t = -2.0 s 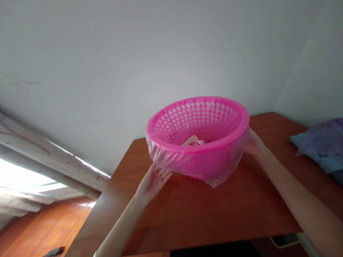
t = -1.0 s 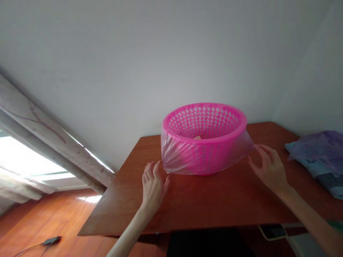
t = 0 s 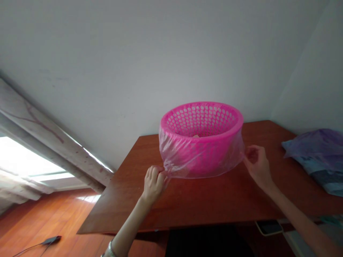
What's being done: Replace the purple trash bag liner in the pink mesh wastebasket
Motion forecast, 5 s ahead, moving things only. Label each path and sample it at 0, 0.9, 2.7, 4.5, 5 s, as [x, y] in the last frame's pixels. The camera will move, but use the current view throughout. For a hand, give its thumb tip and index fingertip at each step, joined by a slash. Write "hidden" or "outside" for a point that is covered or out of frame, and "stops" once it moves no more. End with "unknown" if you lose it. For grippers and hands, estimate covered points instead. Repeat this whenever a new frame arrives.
filled purple trash bag: [201, 151] [199, 153] [200, 126] stops
left hand: [169, 176]/[164, 176] [188, 172]/[191, 170] [154, 120]/[148, 115] [168, 111]/[167, 109] unknown
right hand: [242, 156]/[246, 152] [237, 164]/[235, 168] [241, 118]/[243, 114] [236, 125]/[229, 124] [233, 120]/[228, 117]

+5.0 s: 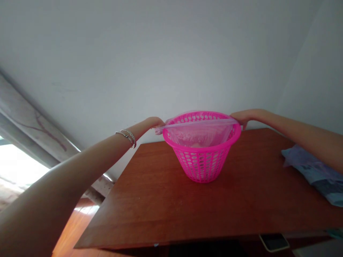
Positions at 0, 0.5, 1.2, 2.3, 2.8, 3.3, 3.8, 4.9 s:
filled purple trash bag: [201, 133] [200, 129] [202, 116] [200, 113] [200, 116] [197, 118] [200, 127] [197, 90]
right hand: [232, 129]/[227, 126] [226, 124]/[223, 109] [265, 85]/[265, 88] [287, 65]/[284, 69] [274, 104]/[258, 101] [230, 88]/[219, 85] [235, 87]/[233, 94] outside

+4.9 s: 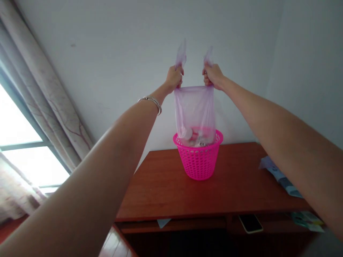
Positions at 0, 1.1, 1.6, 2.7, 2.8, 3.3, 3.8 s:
filled purple trash bag: [195, 114] [197, 190] [199, 175] [200, 180] [201, 180] [200, 176] [200, 176]
left hand: [181, 62]/[182, 73] [181, 109]/[179, 122] [191, 122]/[188, 133] [193, 127]/[195, 136] [197, 128]/[195, 136] [184, 123]/[189, 125] [201, 151]/[202, 138]
right hand: [205, 61]/[204, 72] [207, 110]/[211, 123] [203, 128]/[206, 126] [201, 132]/[201, 135] [201, 132]/[201, 136] [204, 136]/[198, 137] [209, 133]/[210, 134]

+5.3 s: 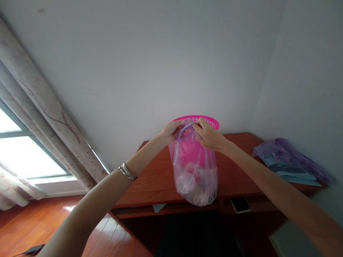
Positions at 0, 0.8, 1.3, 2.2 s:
filled purple trash bag: [195, 166] [195, 167] [196, 169] [195, 182]
right hand: [196, 134]/[190, 131] [214, 124]/[208, 121] [228, 131]/[223, 124] [191, 166]/[189, 159]

